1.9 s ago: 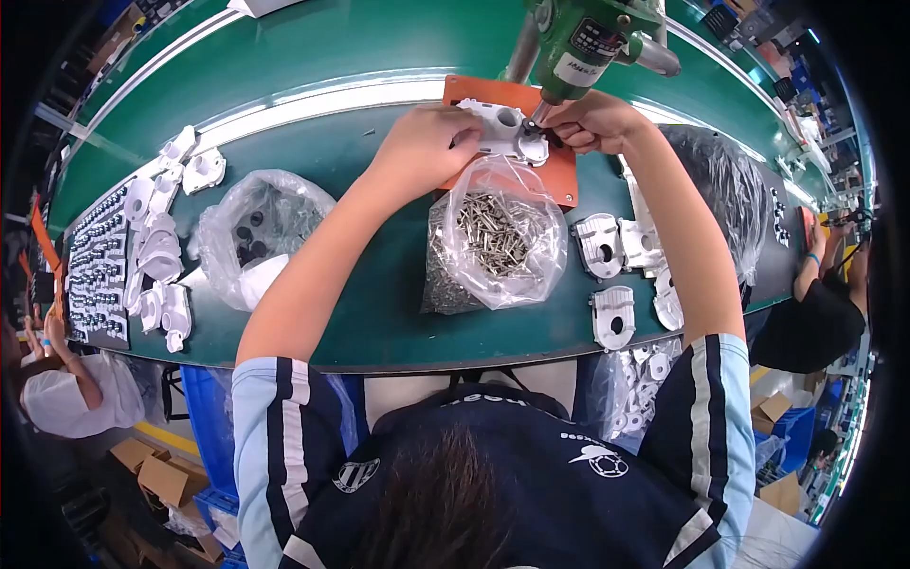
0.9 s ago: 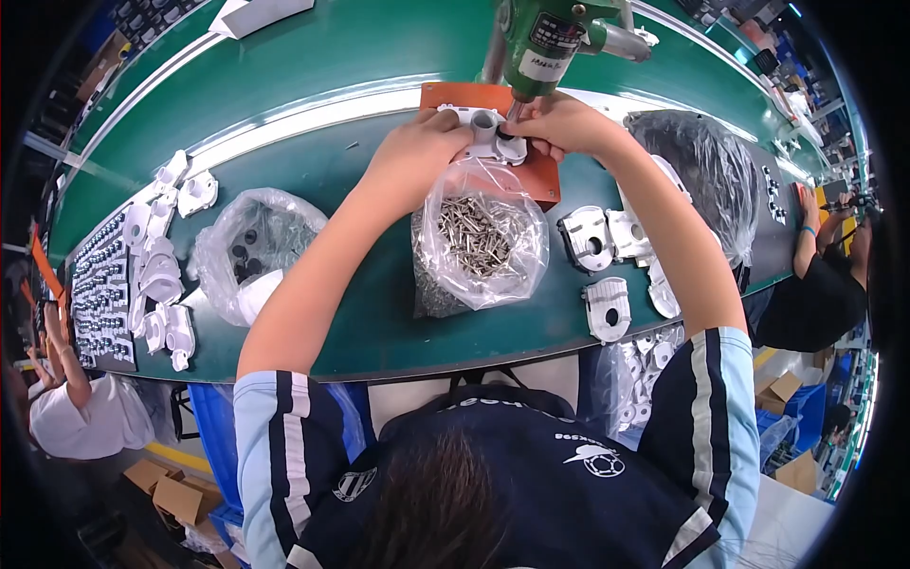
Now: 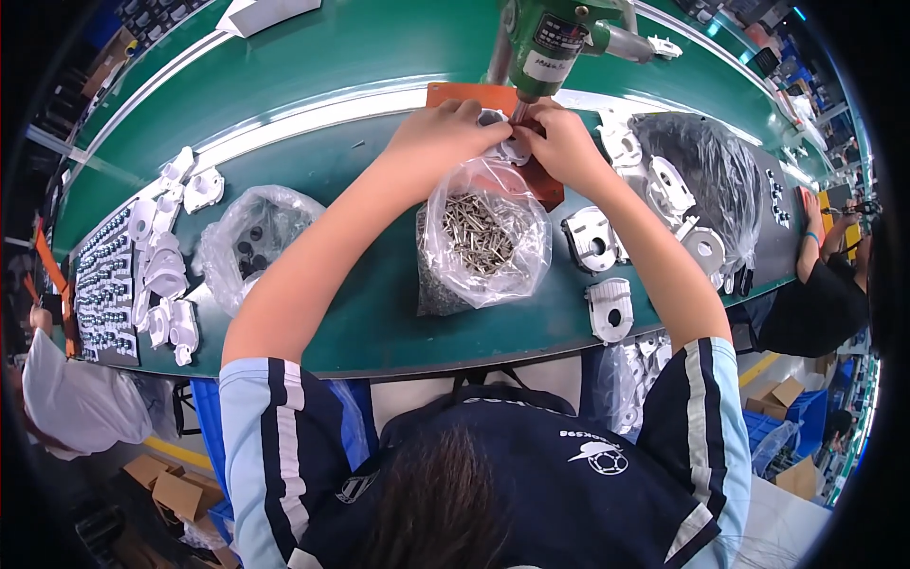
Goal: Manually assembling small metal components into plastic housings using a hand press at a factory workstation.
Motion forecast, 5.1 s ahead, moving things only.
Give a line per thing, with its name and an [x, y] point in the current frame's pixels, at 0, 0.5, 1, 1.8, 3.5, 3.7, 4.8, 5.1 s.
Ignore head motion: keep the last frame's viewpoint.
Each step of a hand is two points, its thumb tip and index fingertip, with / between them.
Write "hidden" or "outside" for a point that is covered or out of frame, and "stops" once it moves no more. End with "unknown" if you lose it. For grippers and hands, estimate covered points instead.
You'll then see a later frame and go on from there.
press lever with red knob: [628, 13] [628, 13] [628, 13] [628, 13] [628, 13] [628, 13] [713, 41] outside
left hand: [473, 159]/[499, 131] [467, 170]/[495, 140] [467, 164]/[499, 137] [468, 171]/[483, 126] [457, 172]/[469, 135] [467, 157]/[470, 135] [471, 144]/[469, 118] [483, 136]/[478, 95]
right hand: [517, 128]/[518, 123] [518, 132]/[514, 125] [521, 120]/[511, 107] [598, 117]/[593, 111] [520, 129]/[523, 121] [525, 143]/[524, 127] [794, 53]/[756, 39] [704, 17]/outside

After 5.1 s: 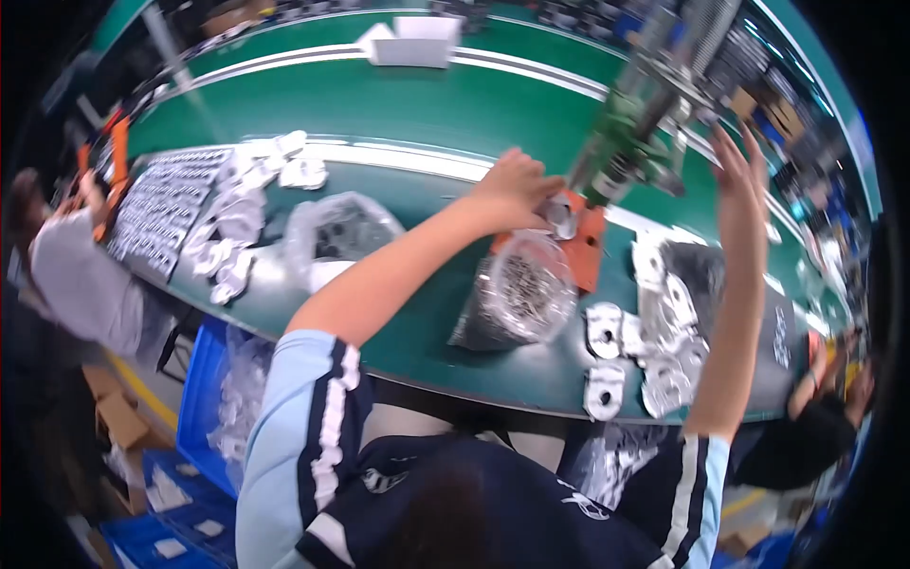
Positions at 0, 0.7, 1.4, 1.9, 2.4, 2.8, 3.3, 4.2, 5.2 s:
white plastic housing: [555, 215] [665, 134] stops
white plastic housing: [232, 275] [220, 269] [505, 313] [502, 324] [516, 356] [511, 236] [556, 213] [546, 217] [546, 217]
white plastic cover plate: [604, 391] [616, 385] [528, 322] [525, 331] hidden hidden hidden hidden hidden
clear bag of black caps: [341, 242] [341, 242] [341, 242] [341, 242] [341, 242] [341, 242] [341, 242] [340, 249] [423, 278]
small metal pin: hidden hidden hidden hidden hidden hidden hidden [531, 264] [589, 294]
left hand: [544, 221]/[549, 188] [229, 267]/[224, 248] [494, 340]/[495, 318] [498, 354]/[502, 338] [488, 390]/[495, 366] [459, 257]/[473, 235] [531, 228]/[541, 222] [332, 233]/[327, 226] [458, 222]/[462, 211]
right hand: [728, 154]/[730, 123] [609, 393]/[627, 369] [525, 342]/[528, 282] [541, 335]/[524, 299] [556, 330]/[509, 320] [540, 308]/[529, 307] [511, 299]/[516, 291] [548, 279]/[536, 265] [599, 296]/[593, 285]

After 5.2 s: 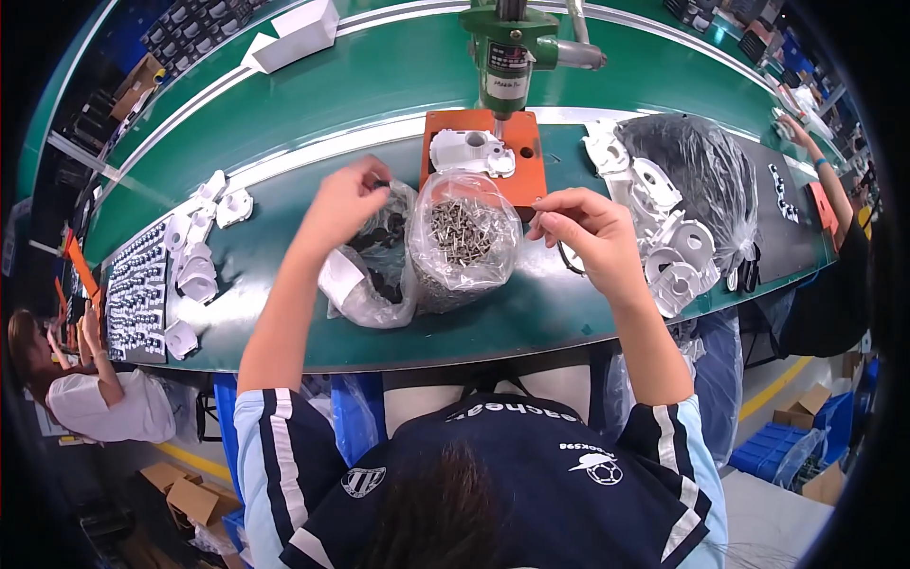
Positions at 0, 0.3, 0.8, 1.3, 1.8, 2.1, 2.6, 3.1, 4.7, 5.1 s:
white plastic housing: [471, 154] [471, 154] [471, 154] [471, 154] [471, 154] [471, 154] [441, 143] [429, 143] [419, 139] [366, 81]
press lever with red knob: [576, 17] [576, 17] [576, 17] [576, 17] [576, 17] [576, 17] [576, 17] [576, 17] [506, 6] outside
small black cap: [381, 182] [432, 142] [486, 117] [483, 133] [480, 149] [469, 149] [477, 142] [478, 142] [450, 143] hidden
small metal pin: [535, 216] [539, 207] [551, 190] [534, 153] [519, 125] [511, 110] [483, 125] hidden hidden hidden
left hand: [380, 191]/[382, 179] [427, 138]/[431, 132] [486, 113]/[483, 117] [502, 128]/[502, 121] [483, 130]/[488, 132] [472, 134]/[472, 131] [425, 136]/[426, 128] [455, 198]/[434, 156] [456, 153]/[439, 126] [383, 94]/[371, 80]
right hand: [547, 216]/[536, 206] [551, 202]/[541, 195] [561, 183]/[554, 179] [559, 117]/[557, 119] [522, 111]/[520, 118] [522, 108]/[520, 112] [485, 126]/[487, 122] [484, 140]/[488, 135] [597, 17]/[580, 21] [582, 256]/[592, 224]

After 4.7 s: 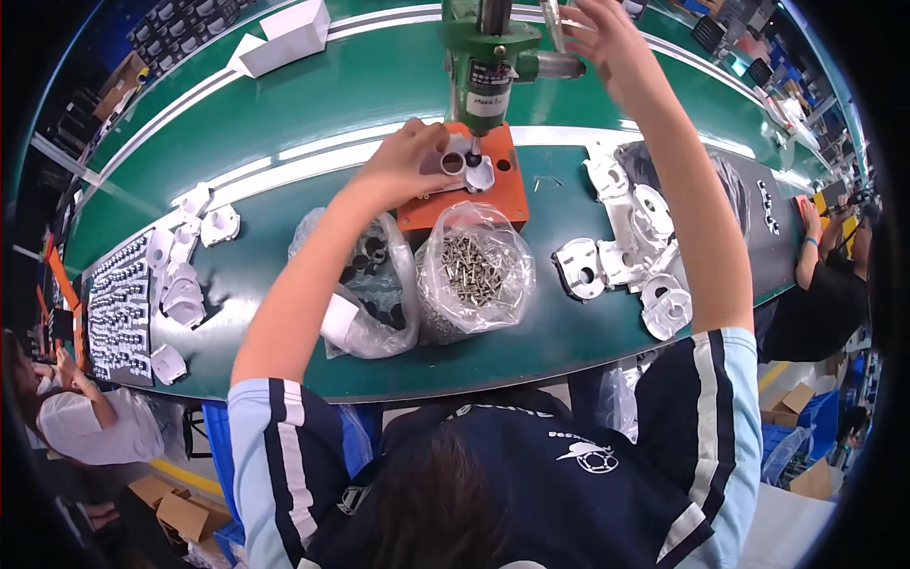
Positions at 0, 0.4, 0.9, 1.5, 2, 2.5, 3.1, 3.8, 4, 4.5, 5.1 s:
white plastic housing: [455, 165] [393, 89] [585, 94] stops
white plastic housing: [219, 225] [219, 225] [236, 204] [300, 224] [402, 353] [418, 330] [389, 279] [473, 159] stops
white plastic cover plate: [580, 267] [598, 272] [587, 263] [524, 261] [420, 331] [424, 316] hidden hidden hidden hidden hidden
press lever with red knob: [552, 20] [586, 18] stops
left hand: [481, 173]/[463, 139] [404, 98]/[391, 80] [242, 226]/[231, 190] [294, 214]/[321, 209] [474, 343]/[484, 251] [444, 289]/[482, 300] [330, 241]/[348, 235] [449, 187]/[447, 177] [455, 191]/[452, 180] [462, 186]/[460, 179] [375, 257]/[367, 252]
right hand: [643, 45]/[623, 45] [598, 289]/[610, 257] [587, 288]/[592, 251] [532, 312]/[504, 278] [476, 382]/[415, 369] [465, 373]/[416, 338] [478, 291]/[484, 190] [480, 274]/[479, 259] [477, 277]/[477, 262] [476, 268]/[476, 258] [548, 266]/[539, 257]

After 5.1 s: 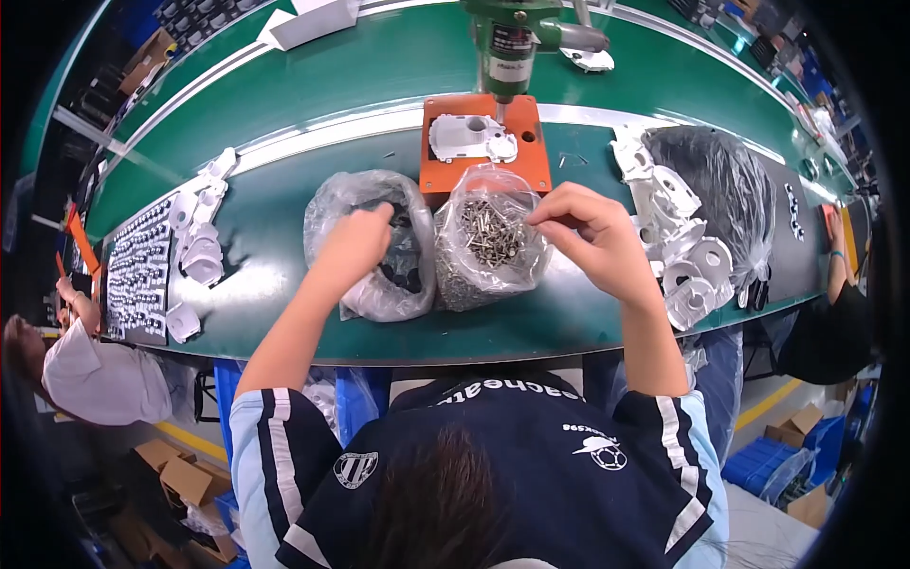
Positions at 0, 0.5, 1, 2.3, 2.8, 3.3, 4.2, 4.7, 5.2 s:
press lever with red knob: [582, 10] [582, 10] [582, 10] [582, 10] [582, 10] [582, 10] [611, 110] outside outside
small black cap: hidden [389, 129] hidden [496, 133] [496, 133] [496, 133] [496, 133] [499, 137] hidden
small metal pin: [528, 220] [611, 213] [573, 139] [508, 132] [508, 133] hidden hidden hidden hidden
left hand: [381, 231]/[373, 226] [413, 147]/[396, 142] [473, 93]/[466, 90] [480, 108]/[480, 101] [470, 175]/[459, 152] [478, 185]/[464, 153] [469, 172]/[459, 156] [481, 149]/[467, 112] [480, 136]/[490, 99]
right hand: [546, 230]/[537, 221] [620, 212]/[610, 200] [589, 139]/[580, 130] [514, 122]/[506, 106] [510, 131]/[502, 116] [504, 129]/[504, 119] [566, 211]/[597, 195] outside [660, 217]/[668, 183]

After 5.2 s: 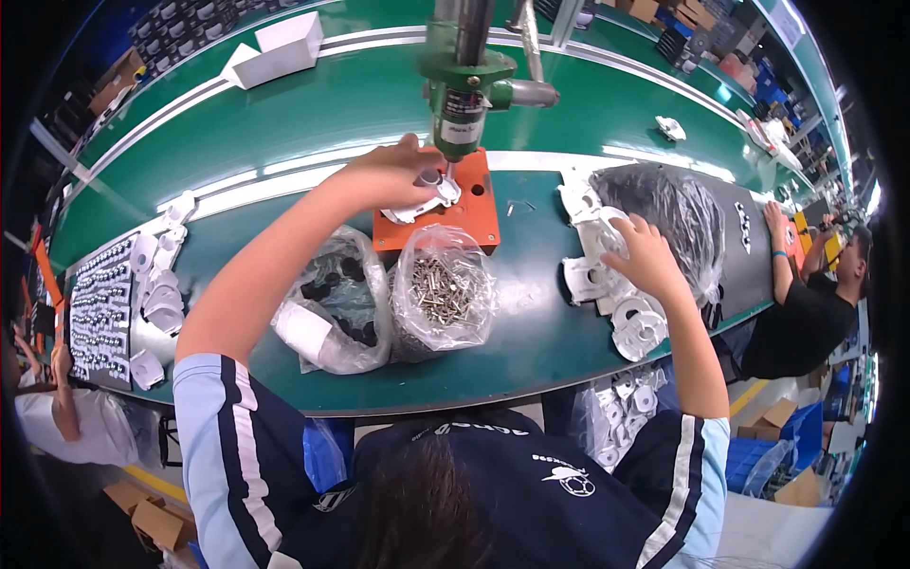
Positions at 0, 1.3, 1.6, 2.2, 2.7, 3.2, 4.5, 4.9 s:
white plastic housing: [421, 193] [362, 129] [310, 107] [326, 106] [326, 106] [326, 106] [326, 106] hidden
white plastic housing: [164, 309] [164, 309] [164, 309] [174, 324] [362, 319] [332, 332] [432, 189] [427, 192]
white plastic cover plate: [617, 232] [630, 209] [593, 233] [457, 314] [390, 352] [362, 359] hidden hidden
left hand: [433, 190]/[442, 152] [359, 125]/[361, 106] [347, 130]/[331, 113] [169, 311]/[161, 313] [324, 346]/[341, 326] [322, 363]/[319, 344] [425, 210]/[428, 199] [423, 217]/[416, 212]
right hand: [610, 255]/[617, 222] [647, 224]/[651, 212] [613, 250]/[612, 236] [486, 331]/[479, 306] [426, 357]/[428, 321] [403, 376]/[412, 364] [450, 296]/[446, 293] [441, 306]/[439, 293]

